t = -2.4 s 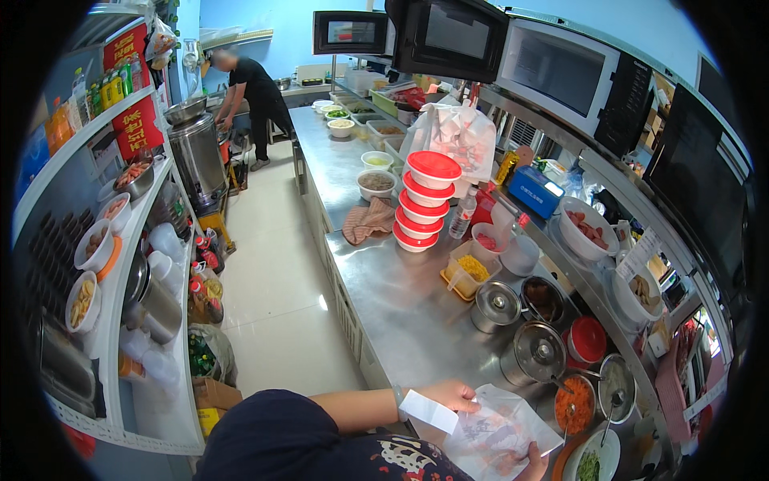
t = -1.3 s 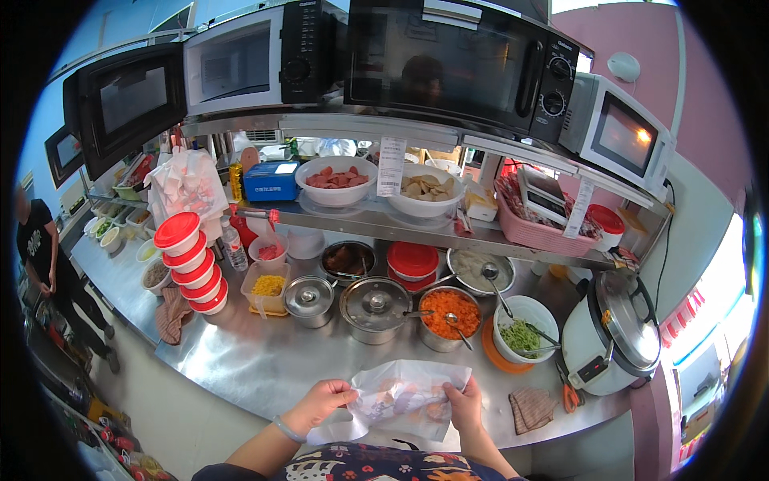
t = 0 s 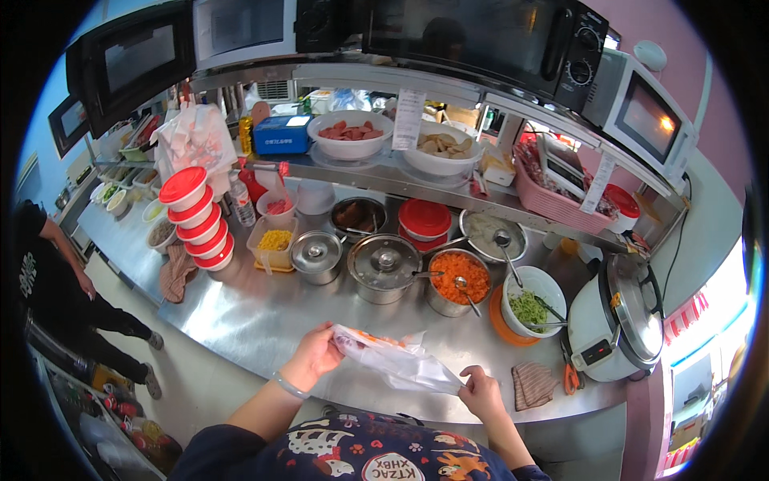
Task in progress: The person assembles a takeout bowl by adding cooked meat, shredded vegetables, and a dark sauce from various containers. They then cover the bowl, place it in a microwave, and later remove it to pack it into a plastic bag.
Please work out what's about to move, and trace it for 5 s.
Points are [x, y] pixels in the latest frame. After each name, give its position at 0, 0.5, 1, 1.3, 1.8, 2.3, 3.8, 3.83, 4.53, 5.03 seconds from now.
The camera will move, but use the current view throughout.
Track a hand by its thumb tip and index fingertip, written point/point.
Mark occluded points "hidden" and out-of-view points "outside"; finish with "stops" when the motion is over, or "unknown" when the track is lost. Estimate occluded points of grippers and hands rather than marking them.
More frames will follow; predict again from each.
white plastic bag with orange print: [394, 358] [413, 348] [448, 358] [393, 368] [375, 349] [366, 358] [392, 346] stops
paper order receipt: [598, 183] [598, 183] [598, 183] [598, 183] [598, 183] [598, 183] [598, 183] [598, 184] [396, 193] [286, 129]
left hand: [338, 331]/[335, 322] [402, 367]/[404, 359] [342, 385]/[341, 363] [351, 346]/[352, 331] [350, 333]/[352, 314] [344, 378]/[346, 376] [247, 277]/[246, 272] [251, 283]/[249, 279] [284, 334]/[283, 332] [223, 326]/[223, 325]
right hand: [465, 388]/[467, 374] [442, 377]/[434, 349] [472, 390]/[471, 373] [452, 366]/[453, 343] [386, 362]/[377, 359] [376, 379]/[370, 378] [563, 230]/[582, 223] [576, 220]/[597, 215] [409, 236]/[403, 224] [284, 147]/[292, 124]

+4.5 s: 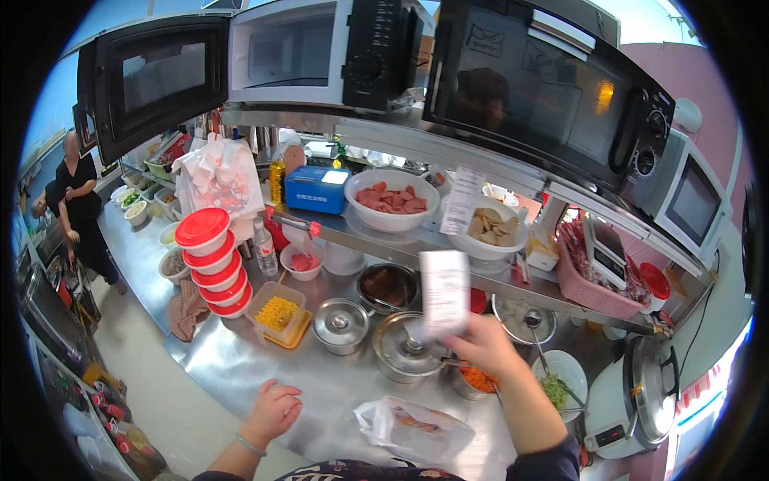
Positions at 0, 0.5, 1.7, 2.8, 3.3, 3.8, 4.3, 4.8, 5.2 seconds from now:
paper order receipt: [443, 292] [320, 183] [288, 373] [541, 240] [542, 236] [546, 234] [546, 229] [549, 238] [549, 238]
left hand: [300, 409]/[299, 408] [233, 387]/[233, 386] [251, 334]/[269, 324] [343, 408]/[363, 400] [337, 408]/[358, 399] [331, 414]/[348, 407] [318, 430]/[337, 421] [339, 459]/[329, 450] [341, 460]/[334, 450]
right hand: [450, 339]/[445, 324] [317, 203]/[328, 178] [332, 399]/[328, 384] [534, 265]/[527, 261] [533, 259]/[526, 258] [542, 253]/[536, 253] [559, 242]/[563, 232] [571, 370]/[569, 360] [569, 381]/[568, 369]

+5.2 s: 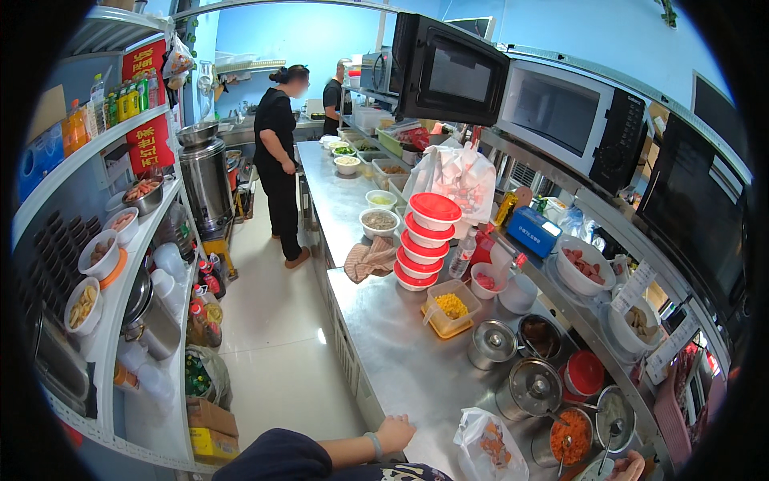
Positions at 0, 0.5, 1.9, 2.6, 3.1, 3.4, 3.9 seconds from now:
left hand: [404, 443]/[406, 432] [430, 409]/[422, 408] unknown

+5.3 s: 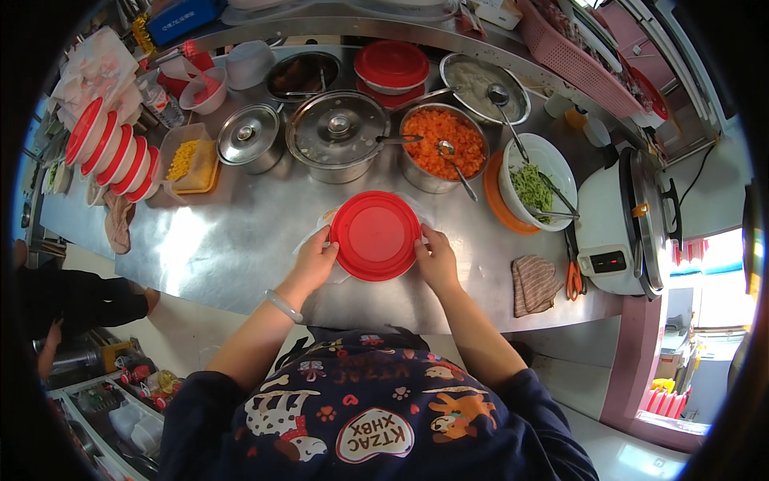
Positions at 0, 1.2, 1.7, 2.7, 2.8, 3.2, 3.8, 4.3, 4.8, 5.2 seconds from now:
white plastic bag with orange print: [322, 247] [311, 241] [319, 278] stops
white takeout bowl: [375, 239] [367, 240] [369, 247] [364, 248] [376, 250] [366, 246] [367, 257] stops
red plastic bowl lid: [375, 236] [367, 237] [369, 244] [334, 240] [348, 241] [365, 243] [367, 255] stops
left hand: [335, 244]/[332, 228] [320, 280]/[324, 280] [329, 236]/[328, 216] [317, 237]/[319, 221] [319, 237]/[318, 221] [324, 226]/[328, 223] [351, 213]/[352, 217] [344, 217]/[344, 222] [329, 244]/[331, 252] [329, 272]/[332, 277]
right hand: [417, 241]/[423, 227] [419, 281]/[413, 279] [410, 248]/[415, 233] [378, 316]/[373, 297] [393, 300]/[394, 282] [406, 230]/[404, 228] [383, 212]/[380, 215] [388, 214]/[384, 217] [410, 237]/[405, 241] [405, 276]/[405, 282]

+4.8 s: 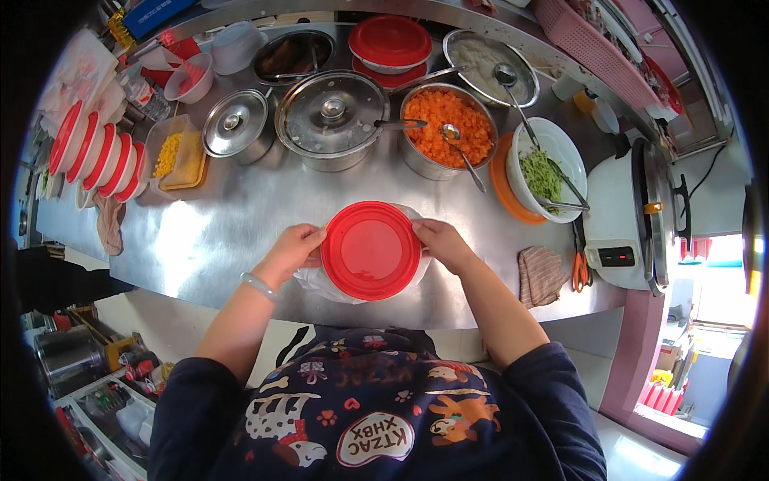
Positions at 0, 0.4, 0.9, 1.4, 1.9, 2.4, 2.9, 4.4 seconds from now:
white takeout bowl: [371, 253] [370, 255] [370, 256] [369, 255] [368, 258] [367, 261] [366, 264] [363, 269]
red plastic bowl lid: [371, 250] [370, 252] [369, 253] [368, 251] [367, 256] [366, 259] [366, 262] [362, 266]
left hand: [326, 237]/[329, 245] [327, 267]/[330, 271] [346, 288]/[350, 292] [377, 296]/[386, 299] [342, 293]/[350, 294] [321, 241]/[322, 235] [353, 215]/[349, 222] [316, 268]/[318, 265]
right hand: [413, 228]/[407, 232] [407, 270]/[407, 276] [397, 285]/[397, 294] [391, 290]/[394, 299] [414, 264]/[405, 275] [401, 222]/[398, 225] [367, 210]/[366, 213] [404, 249]/[404, 249]

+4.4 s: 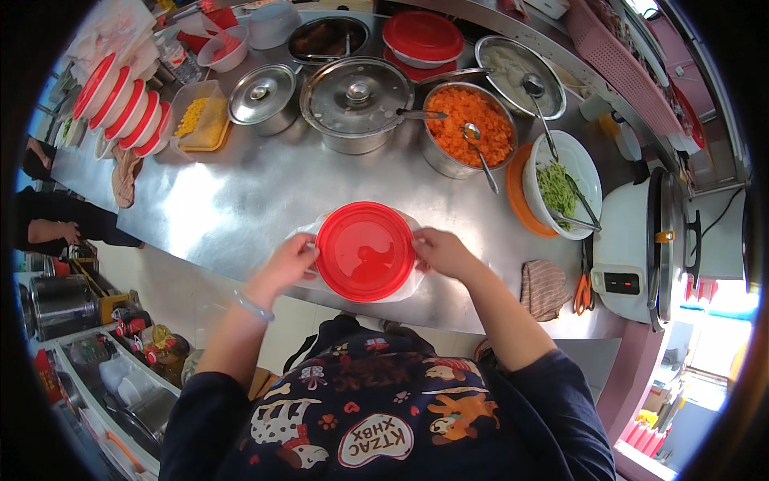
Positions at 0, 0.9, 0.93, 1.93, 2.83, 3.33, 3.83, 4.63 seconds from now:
white plastic bag with orange print: [309, 240] [309, 240] [309, 240] [309, 240] [303, 239] [347, 236] [337, 241] [352, 229]
white takeout bowl: [365, 254] [359, 238] [358, 237] [354, 263] [357, 241] stops
red plastic bowl lid: [365, 251] [358, 234] [357, 234] [353, 259] [358, 237] stops
left hand: [319, 246]/[322, 244] [305, 246]/[324, 229] [304, 241]/[324, 225] [315, 240]/[339, 225] [291, 234]/[300, 224] [276, 229]/[285, 197] [287, 239]/[298, 203] [300, 218]/[308, 183]
right hand: [410, 241]/[410, 241] [396, 246]/[395, 230] [393, 246]/[393, 229] [396, 268]/[394, 237] [418, 241]/[435, 209] [429, 234]/[429, 219] [353, 237]/[346, 208] [346, 261]/[324, 239]

